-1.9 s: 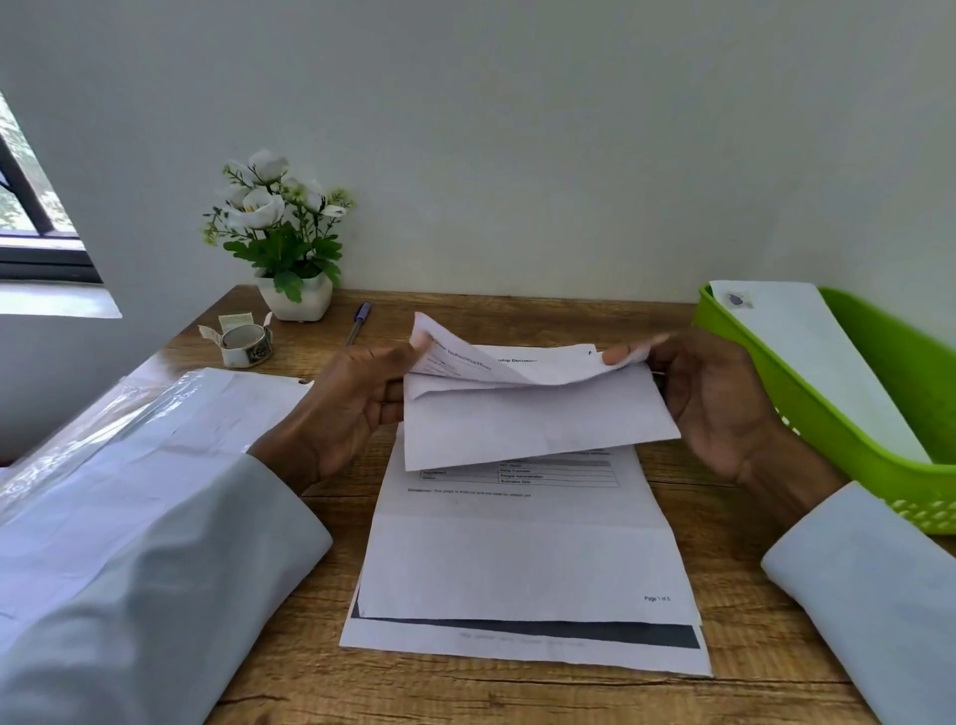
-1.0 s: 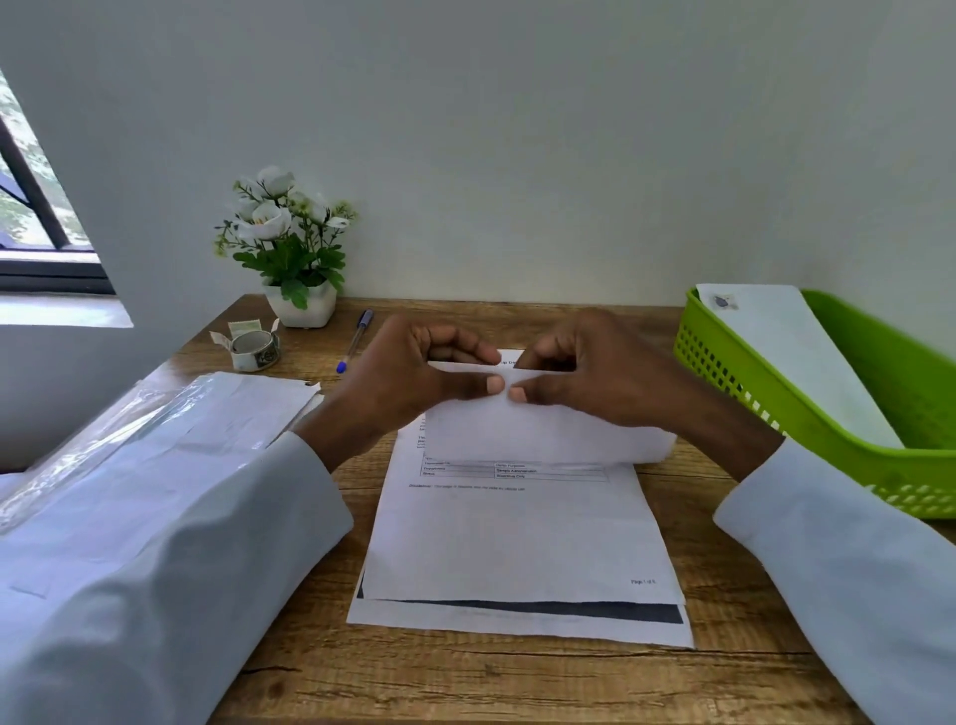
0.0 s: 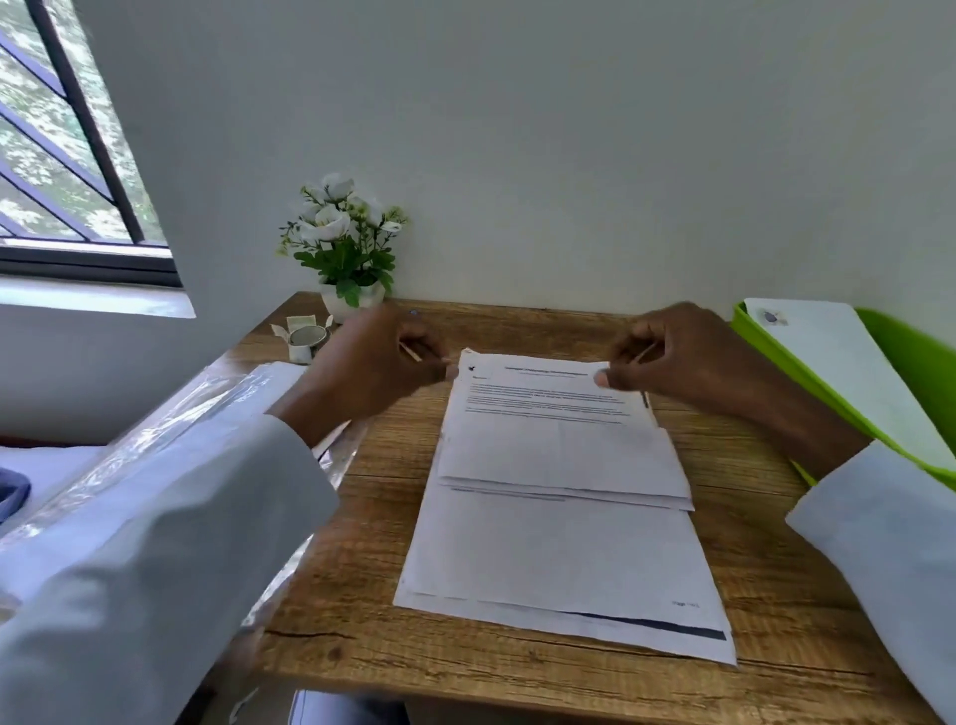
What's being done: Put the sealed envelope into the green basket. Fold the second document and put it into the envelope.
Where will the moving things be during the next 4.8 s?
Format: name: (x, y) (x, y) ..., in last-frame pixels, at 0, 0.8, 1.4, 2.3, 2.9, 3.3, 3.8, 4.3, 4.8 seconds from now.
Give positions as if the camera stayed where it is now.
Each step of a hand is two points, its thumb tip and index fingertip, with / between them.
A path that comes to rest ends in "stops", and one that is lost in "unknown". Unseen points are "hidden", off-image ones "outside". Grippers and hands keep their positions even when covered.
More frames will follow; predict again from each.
folded white document: (565, 460) (565, 460) (565, 460) (565, 460) (565, 460) (565, 460) (565, 460) (560, 477) (626, 448)
white window envelope: (187, 463) (235, 482) (268, 453) (355, 364) (485, 387) (499, 394) (481, 388) (456, 387) (432, 378)
left hand: (457, 370)/(455, 360) (284, 455)/(241, 413) (314, 473)/(260, 383) (396, 441)/(351, 269) (527, 457)/(521, 304) (541, 461)/(524, 325) (520, 451)/(511, 329) (484, 451)/(496, 322) (465, 445)/(475, 319)
right hand: (594, 381)/(604, 363) (298, 402)/(318, 384) (320, 371)/(315, 357) (465, 310)/(458, 314) (584, 369)/(565, 360) (605, 375)/(582, 359) (606, 351)/(581, 352) (579, 435)/(582, 416) (614, 418)/(611, 406)

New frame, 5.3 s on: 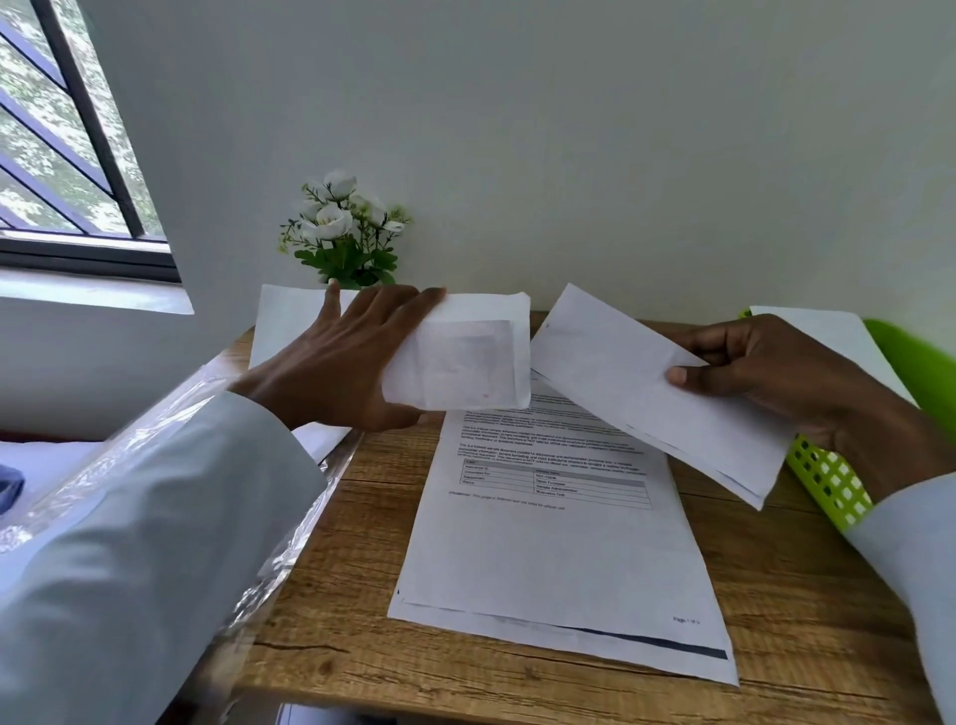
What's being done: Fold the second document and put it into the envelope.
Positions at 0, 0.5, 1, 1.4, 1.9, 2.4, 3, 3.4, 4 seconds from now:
folded white document: (657, 392) (641, 429) (617, 427) (625, 417) (631, 393) (637, 369) hidden hidden hidden
white window envelope: (396, 348) (432, 367) (457, 377) (476, 377) (492, 375) (481, 366) (495, 356) (526, 421) (606, 537)
left hand: (425, 419)/(434, 286) (454, 435)/(479, 307) (484, 447)/(509, 322) (500, 448)/(523, 320) (521, 443)/(537, 311) (522, 433)/(525, 303) (550, 418)/(530, 290) (565, 365)/(517, 318) (553, 387)/(555, 366)
right hand: (671, 378)/(649, 356) (632, 398)/(606, 385) (634, 397)/(623, 369) (613, 386)/(608, 370) (608, 383)/(597, 369) (627, 355)/(632, 357) (667, 303)/(619, 341) (649, 310)/(640, 307) (613, 374)/(602, 346)

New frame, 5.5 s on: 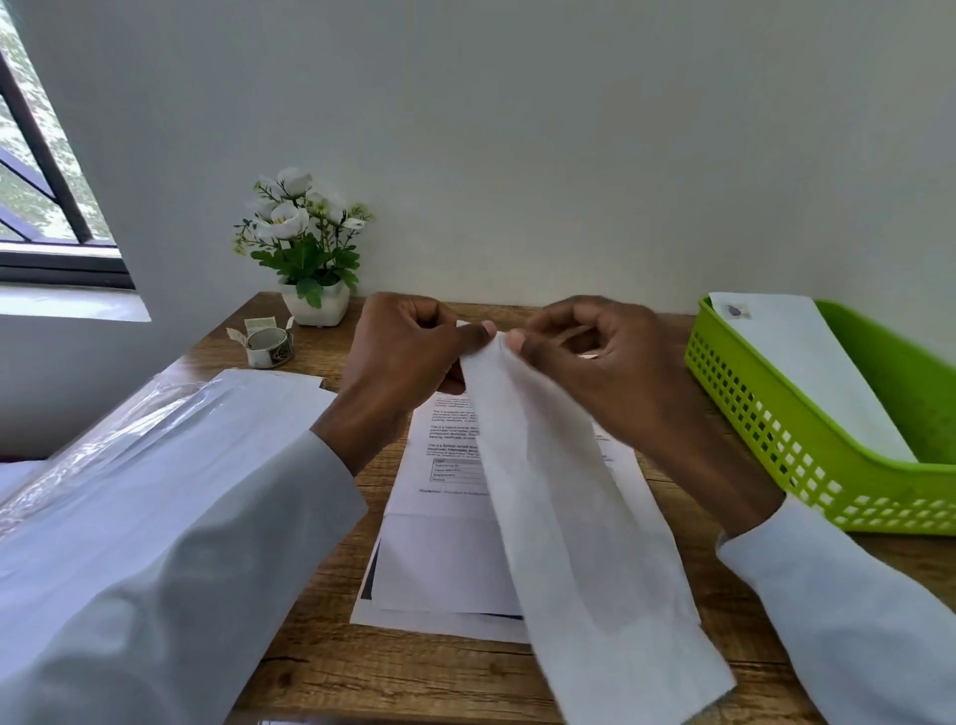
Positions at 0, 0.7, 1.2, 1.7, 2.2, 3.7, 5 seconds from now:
white window envelope: (583, 523) (616, 497) (561, 506) (543, 515) (490, 513) (508, 340) (483, 464)
left hand: (490, 323)/(468, 350) (496, 332)/(513, 313) (494, 328)/(489, 304) (512, 339)/(503, 335) (484, 324)/(471, 336) (360, 298)/(356, 303) (212, 320)/(208, 309)
right hand: (511, 335)/(528, 330) (550, 310)/(541, 308) (544, 300)/(541, 305) (511, 335)/(522, 341) (544, 341)/(545, 346) (600, 318)/(592, 305) (444, 326)/(453, 312)

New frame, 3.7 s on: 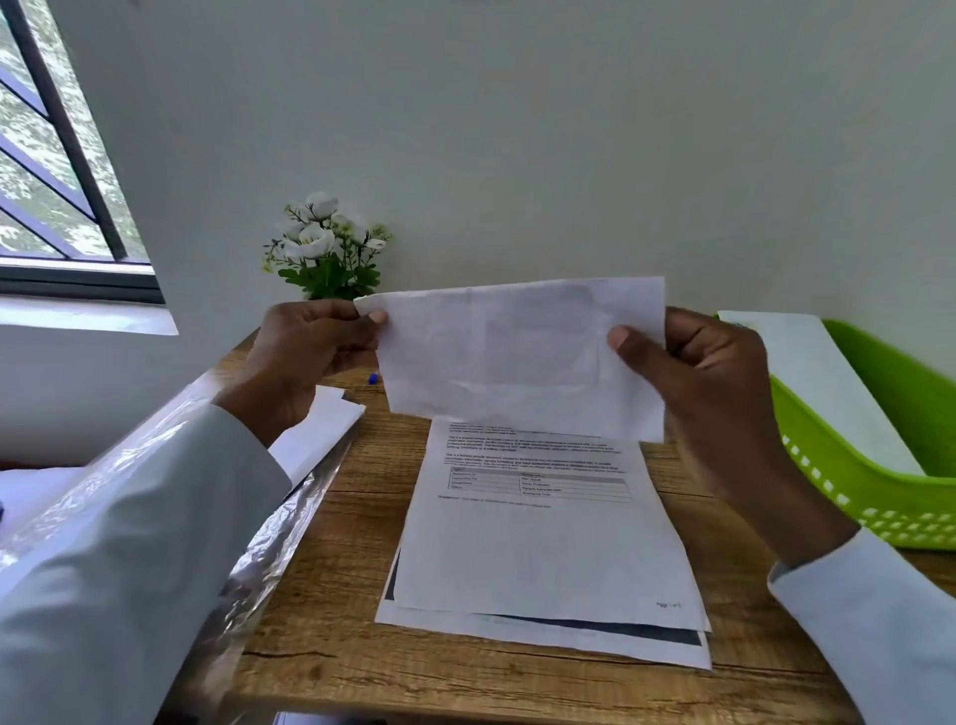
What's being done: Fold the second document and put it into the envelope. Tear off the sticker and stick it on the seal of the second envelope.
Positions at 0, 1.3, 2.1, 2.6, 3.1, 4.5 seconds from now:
white window envelope: (520, 356) (493, 478) stops
small orange patterned sticker: hidden hidden hidden (294, 358) (299, 356) (529, 348)
left hand: (385, 315)/(381, 318) (246, 334)/(243, 323) (255, 350)/(267, 332) (283, 365)/(288, 347) (283, 360)/(291, 346) (362, 361)/(377, 328)
right hand: (613, 334)/(605, 322) (463, 341)/(472, 327) (275, 366)/(274, 349) (324, 357)/(302, 353) (304, 354)/(298, 346) (535, 352)/(537, 348)

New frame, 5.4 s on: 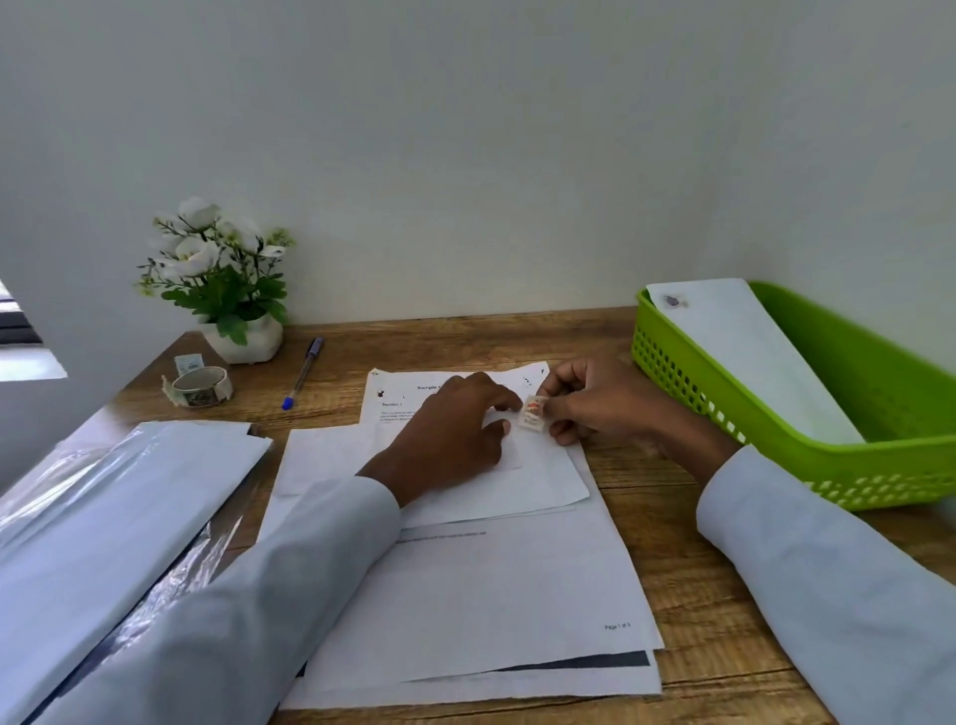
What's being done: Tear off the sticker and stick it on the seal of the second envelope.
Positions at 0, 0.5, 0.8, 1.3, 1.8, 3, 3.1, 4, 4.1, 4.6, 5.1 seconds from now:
white window envelope: (433, 478) (434, 484) (430, 481) (433, 483) (431, 486) (421, 429) (423, 435) (429, 462) stops
small orange patterned sticker: (533, 414) (531, 414) (529, 414) (524, 414) (525, 415) (482, 325) (484, 338) (515, 379) (516, 382) (514, 374) (511, 390)
left hand: (503, 421)/(519, 401) (504, 408)/(514, 404) (506, 410)/(508, 411) (526, 408)/(499, 421) (525, 406)/(496, 423) (427, 357)/(406, 381) (424, 366)/(404, 391) (449, 398)/(451, 404) (451, 401)/(451, 403) (489, 393)/(485, 394) (490, 385)/(494, 389)
right hand: (537, 408)/(538, 409) (541, 412)/(527, 405) (538, 415)/(523, 397) (515, 416)/(523, 393) (514, 418)/(528, 391) (519, 382)/(518, 368) (517, 378)/(520, 357) (515, 381)/(515, 357) (516, 378)/(520, 366) (519, 366)/(521, 359) (514, 380)/(512, 374)

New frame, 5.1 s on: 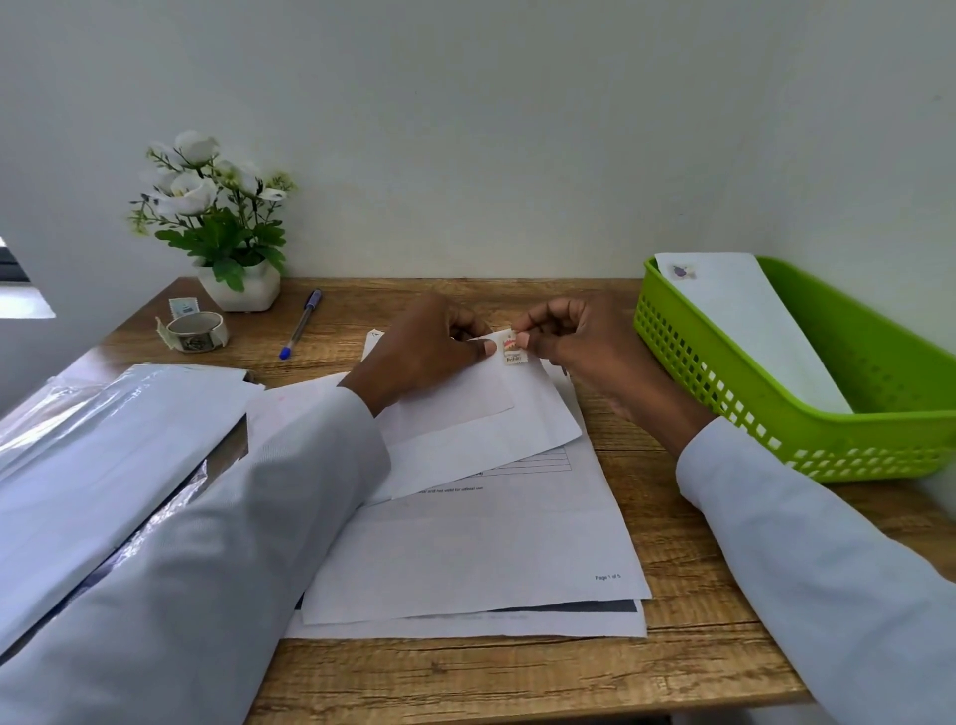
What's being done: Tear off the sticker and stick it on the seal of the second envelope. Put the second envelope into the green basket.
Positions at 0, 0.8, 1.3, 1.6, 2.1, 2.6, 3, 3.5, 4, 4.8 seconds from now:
white window envelope: (426, 423) (424, 422) (428, 415) (427, 404) (471, 366) (472, 332) (703, 283) (782, 274) (770, 322) (756, 328)
small orange patterned sticker: (514, 348) (509, 346) (507, 330) (500, 306) (441, 231) (435, 202) (605, 169) (679, 183) (694, 240) (674, 269)
left hand: (492, 344)/(496, 348) (496, 337)/(491, 346) (505, 328)/(491, 342) (499, 298)/(478, 319) (422, 295)/(426, 303) (413, 252)/(410, 268) (615, 219)/(600, 236) (713, 241)/(707, 249) (726, 303)/(686, 288) (496, 345)/(479, 346)
right hand: (518, 339)/(516, 332) (511, 335)/(508, 327) (508, 336)/(514, 330) (505, 332)/(510, 324) (519, 292)/(518, 287) (551, 285)/(541, 279) (765, 219)/(765, 212) (811, 243)/(819, 237) (823, 308)/(821, 304) (561, 350)/(585, 354)

